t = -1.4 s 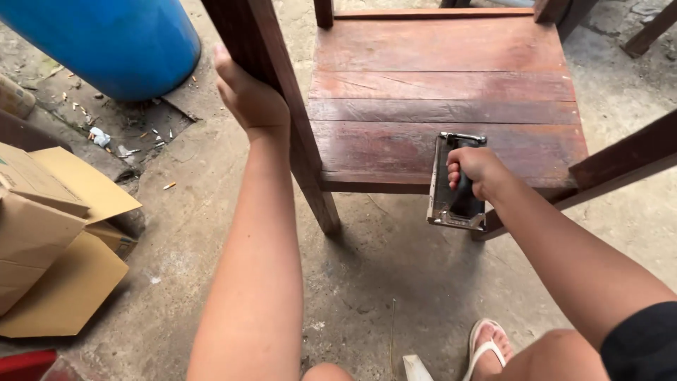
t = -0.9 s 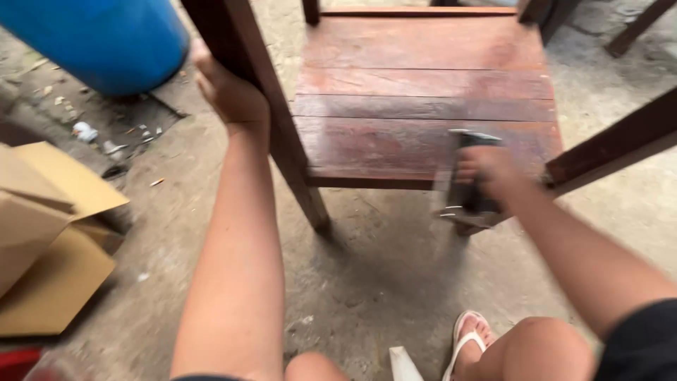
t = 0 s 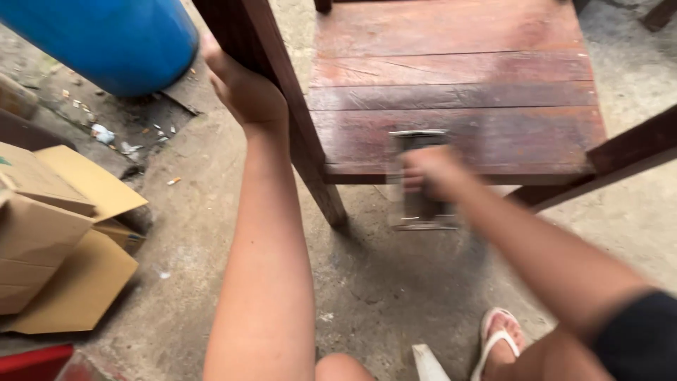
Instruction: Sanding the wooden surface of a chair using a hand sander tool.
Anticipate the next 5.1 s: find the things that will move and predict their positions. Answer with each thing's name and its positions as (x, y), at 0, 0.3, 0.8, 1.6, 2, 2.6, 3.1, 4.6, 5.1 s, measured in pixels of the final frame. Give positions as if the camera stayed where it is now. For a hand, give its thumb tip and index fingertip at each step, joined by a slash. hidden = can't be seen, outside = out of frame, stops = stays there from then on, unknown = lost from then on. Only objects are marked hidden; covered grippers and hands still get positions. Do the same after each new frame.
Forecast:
metal hand sander with black handle: (422, 180) (387, 179) (413, 198) (562, 204) (500, 206) (390, 186) (548, 202) (432, 227) (431, 228)
left hand: (198, 46)/(230, 28) (186, 43)/(218, 19) (202, 48)/(233, 33) (204, 55)/(235, 37) (210, 55)/(238, 36) (214, 59)/(241, 42) (183, 60)/(211, 40) (217, 117)/(242, 98) (224, 121)/(250, 105)
right hand: (407, 158)/(418, 157) (377, 157)/(389, 158) (398, 181)/(406, 186) (539, 174)/(560, 179) (483, 179)/(496, 183) (375, 171)/(386, 175) (530, 158)/(549, 171) (429, 196)/(444, 202) (425, 194)/(444, 201)

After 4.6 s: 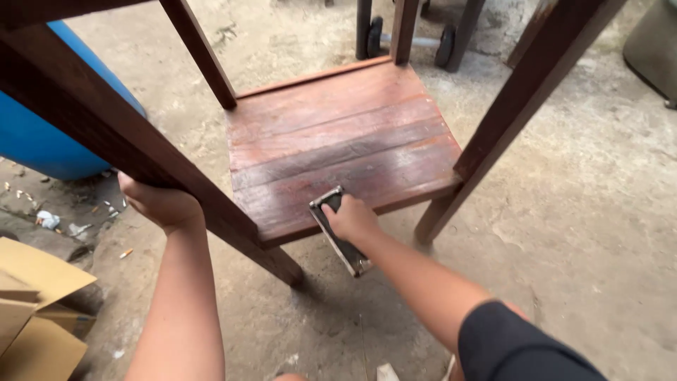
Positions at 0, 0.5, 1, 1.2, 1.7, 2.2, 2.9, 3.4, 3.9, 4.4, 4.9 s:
metal hand sander with black handle: (345, 231) (347, 232) (345, 222) (319, 222) (304, 207) (361, 181) (315, 200) (325, 190) (332, 190) (336, 185) (338, 199)
left hand: (121, 171)/(143, 154) (131, 175)/(155, 159) (114, 172)/(135, 155) (117, 161)/(145, 149) (94, 169)/(130, 155) (96, 163)/(136, 150) (55, 164)/(104, 156) (85, 157)/(93, 155) (110, 155)/(116, 154) (97, 150)/(136, 151) (116, 151)/(129, 139)
right hand: (334, 204)/(352, 208) (333, 204)/(354, 208) (331, 197)/(350, 200) (309, 198)/(326, 200) (279, 178)/(295, 191) (341, 154)/(349, 169) (285, 181)/(299, 190) (297, 176)/(307, 185) (310, 172)/(318, 180) (315, 171)/(322, 176) (326, 181)/(334, 180)

